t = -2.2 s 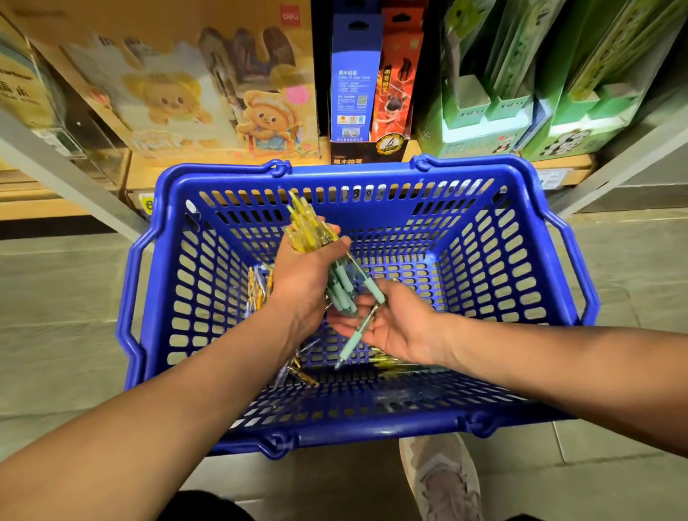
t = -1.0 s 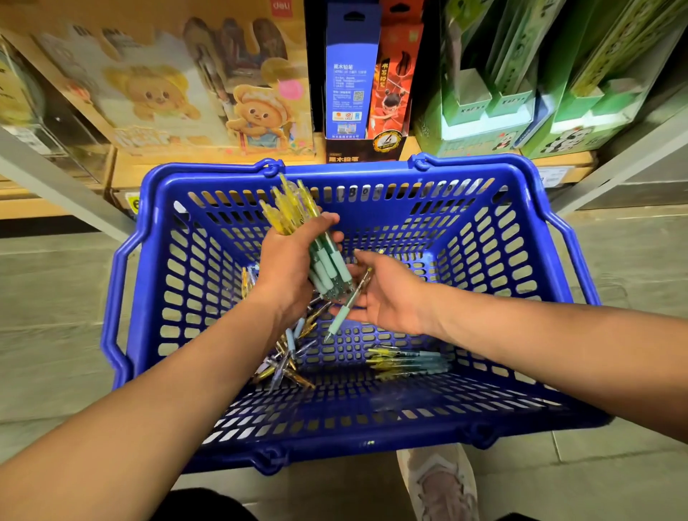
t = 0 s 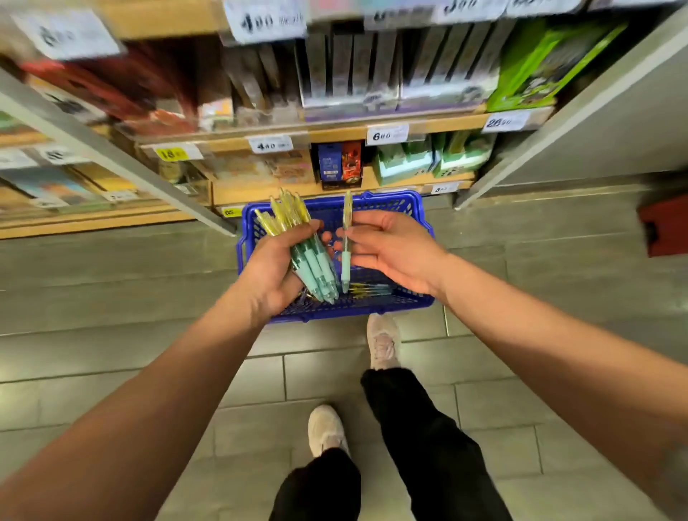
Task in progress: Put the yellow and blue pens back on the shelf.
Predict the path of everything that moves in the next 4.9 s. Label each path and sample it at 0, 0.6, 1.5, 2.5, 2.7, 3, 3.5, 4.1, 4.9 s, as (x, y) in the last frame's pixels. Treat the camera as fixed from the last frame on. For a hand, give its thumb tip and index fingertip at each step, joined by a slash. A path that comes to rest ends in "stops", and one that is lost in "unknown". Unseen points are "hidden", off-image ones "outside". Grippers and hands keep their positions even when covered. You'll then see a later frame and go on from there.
bunch of yellow and blue pens: (301, 247) hidden outside outside outside outside outside outside outside

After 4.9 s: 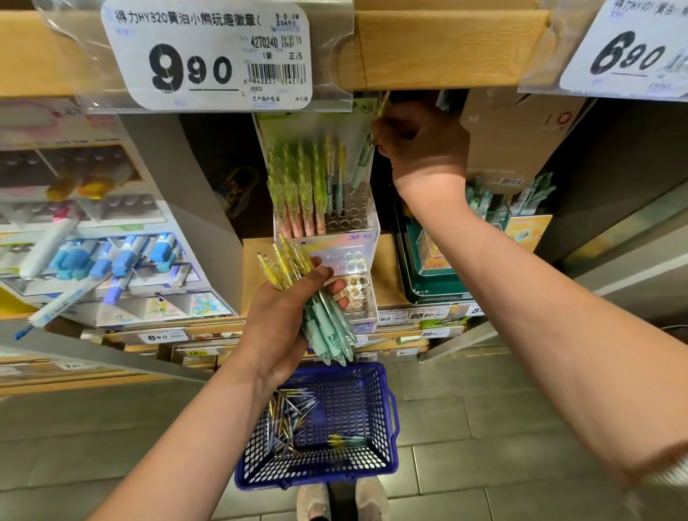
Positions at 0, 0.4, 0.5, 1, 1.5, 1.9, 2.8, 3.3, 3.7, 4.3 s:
bunch of yellow and blue pens: (314, 301) (313, 300) (313, 302) (316, 291) (314, 283) (314, 283) (309, 295) (310, 305) stops
yellow and blue pen: (370, 142) (351, 174) (351, 174) (353, 176) (353, 176) (353, 176) (353, 176) hidden hidden hidden
yellow and blue pen: hidden hidden hidden (335, 274) (393, 141) (364, 175) (368, 171) hidden hidden hidden
yellow and blue pen: hidden hidden hidden hidden hidden hidden (364, 179) (331, 184) stops
yellow and blue pen: hidden hidden hidden hidden hidden hidden hidden (323, 284) (325, 283) (380, 149)
left hand: (326, 272)/(325, 265) (327, 271)/(330, 268) (330, 271)/(333, 268) (336, 259)/(342, 256) (333, 253)/(331, 251) (329, 252)/(329, 249) (331, 264)/(331, 261) (331, 276)/(324, 270) (330, 274)/(325, 271) (327, 274)/(331, 263)
right hand: (376, 126)/(378, 120) (354, 154)/(354, 163) (356, 159)/(357, 169) (324, 241)/(327, 248) (408, 126)/(403, 117) (368, 159)/(364, 172) (379, 154)/(373, 151) (337, 171)/(334, 180) (333, 201)/(339, 221) (391, 146)/(385, 142)

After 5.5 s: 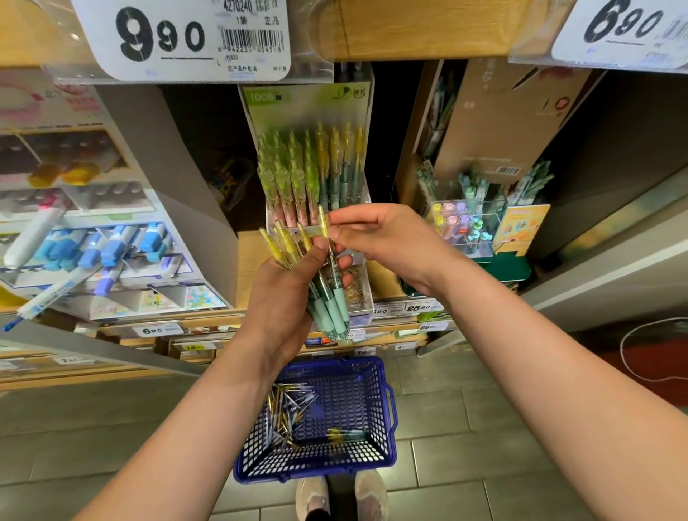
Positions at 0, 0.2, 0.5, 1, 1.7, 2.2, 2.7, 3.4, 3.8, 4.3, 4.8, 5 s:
bunch of yellow and blue pens: (310, 281) (314, 284) (318, 281) (314, 291) (306, 289) (312, 282) (317, 291) (319, 287) (306, 292) (287, 286) (295, 251) (305, 253)
yellow and blue pen: (333, 263) (337, 269) (342, 242) (364, 137) (348, 171) (348, 171) (348, 171) hidden hidden hidden hidden hidden
yellow and blue pen: hidden hidden hidden hidden (323, 279) (336, 278) (380, 141) (361, 171) (361, 171) hidden hidden hidden
yellow and blue pen: hidden hidden hidden hidden hidden hidden hidden (336, 270) (365, 213) (339, 177) hidden hidden
left hand: (324, 245)/(336, 240) (329, 248)/(339, 242) (329, 245)/(342, 246) (323, 251)/(333, 254) (320, 249)/(326, 248) (326, 248)/(341, 252) (319, 253)/(329, 255) (337, 260)/(343, 255) (326, 264)/(338, 269) (305, 244)/(313, 251) (307, 228)/(318, 229) (322, 232)/(336, 228)
right hand: (332, 236)/(328, 223) (332, 243)/(332, 231) (350, 213)/(353, 208) (371, 114)/(377, 111) (345, 170)/(358, 173) (338, 239)/(335, 235) (394, 126)/(393, 120) (333, 226)/(338, 246) (379, 195)/(371, 209) (355, 172)/(349, 160) (329, 184)/(341, 198) (329, 206)/(325, 226)

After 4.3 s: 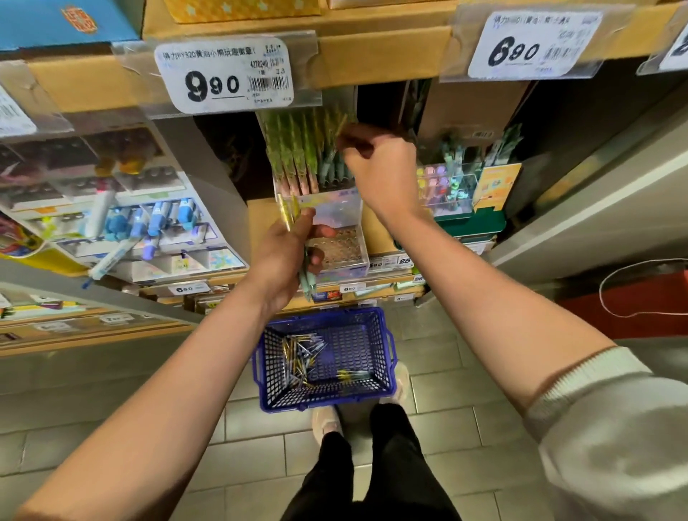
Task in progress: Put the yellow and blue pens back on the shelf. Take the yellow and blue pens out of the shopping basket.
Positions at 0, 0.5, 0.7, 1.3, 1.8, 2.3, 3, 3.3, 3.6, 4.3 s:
bunch of yellow and blue pens: (297, 245) (301, 217) (309, 218) hidden hidden hidden hidden hidden hidden hidden
yellow and blue pen: hidden (313, 213) (323, 214) (351, 134) (332, 155) hidden hidden hidden hidden hidden
yellow and blue pen: hidden hidden hidden (317, 229) (317, 217) (340, 210) (355, 139) (343, 153) (343, 156) (340, 160)
left hand: (309, 211)/(316, 216) (309, 198)/(318, 198) (321, 201)/(333, 197) (318, 202)/(333, 201) (314, 208)/(329, 200) (347, 209)/(341, 198) (309, 211)/(319, 205) (297, 213)/(310, 209) (291, 210)/(301, 208) (289, 232)/(305, 236)
right hand: (346, 148)/(341, 138) (326, 159)/(336, 170) (326, 179)/(324, 195) (360, 116)/(358, 111) (333, 151)/(336, 154) (338, 187)/(338, 188) (366, 125)/(362, 116) (357, 150)/(351, 143) (356, 149)/(353, 146) (353, 201)/(351, 203)

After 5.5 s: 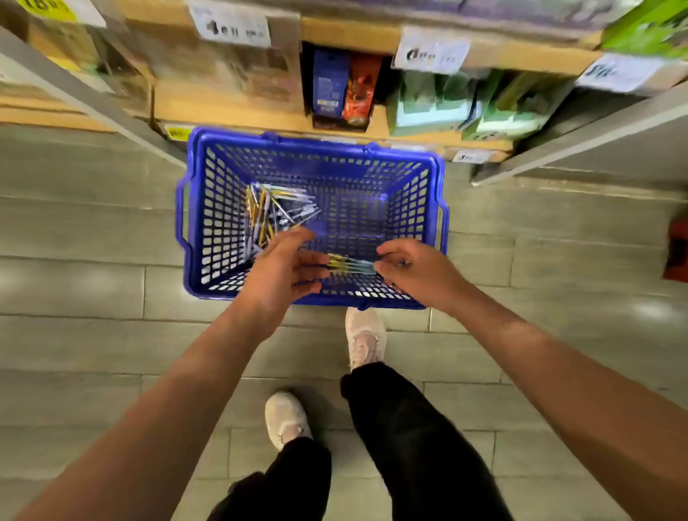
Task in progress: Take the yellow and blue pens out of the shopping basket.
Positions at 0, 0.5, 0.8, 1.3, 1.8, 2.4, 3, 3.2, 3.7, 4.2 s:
second bunch of yellow and blue pens: (353, 265) (353, 265) (353, 265) (353, 265) (353, 265) (353, 265) (353, 265) (353, 265) (300, 228) (293, 227)
left hand: (305, 233)/(315, 236) (296, 217)/(306, 228) (294, 207)/(304, 221) (301, 212)/(308, 226) (314, 228)/(320, 234) (296, 228)/(301, 229) (293, 214)/(300, 220) (295, 219)/(299, 222) (302, 218)/(309, 224) (297, 216)/(304, 221)

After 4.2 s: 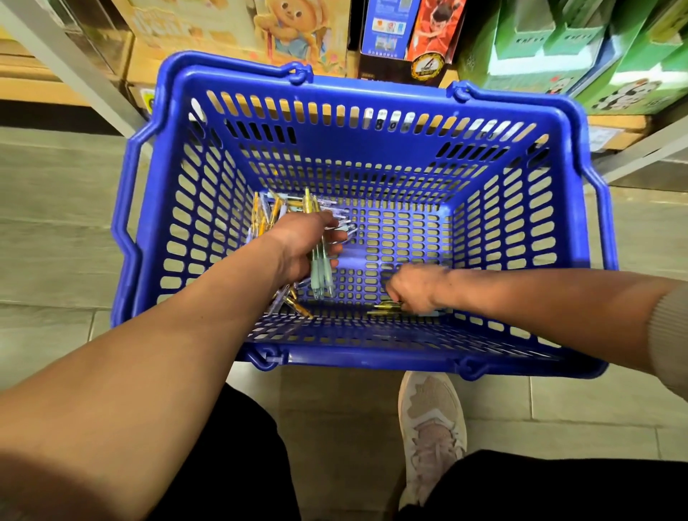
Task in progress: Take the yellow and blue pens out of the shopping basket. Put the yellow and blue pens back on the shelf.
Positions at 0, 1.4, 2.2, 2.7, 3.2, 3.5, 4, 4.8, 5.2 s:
second bunch of yellow and blue pens: (318, 249) (299, 247) (351, 204) hidden hidden hidden hidden hidden hidden
yellow and blue pen: hidden (394, 306) (394, 219) hidden hidden hidden hidden hidden hidden
left hand: (329, 220)/(339, 228) (314, 221)/(320, 224) (350, 197)/(373, 194) unknown
right hand: (411, 303)/(403, 301) (389, 305)/(388, 300) (383, 188)/(366, 190) unknown

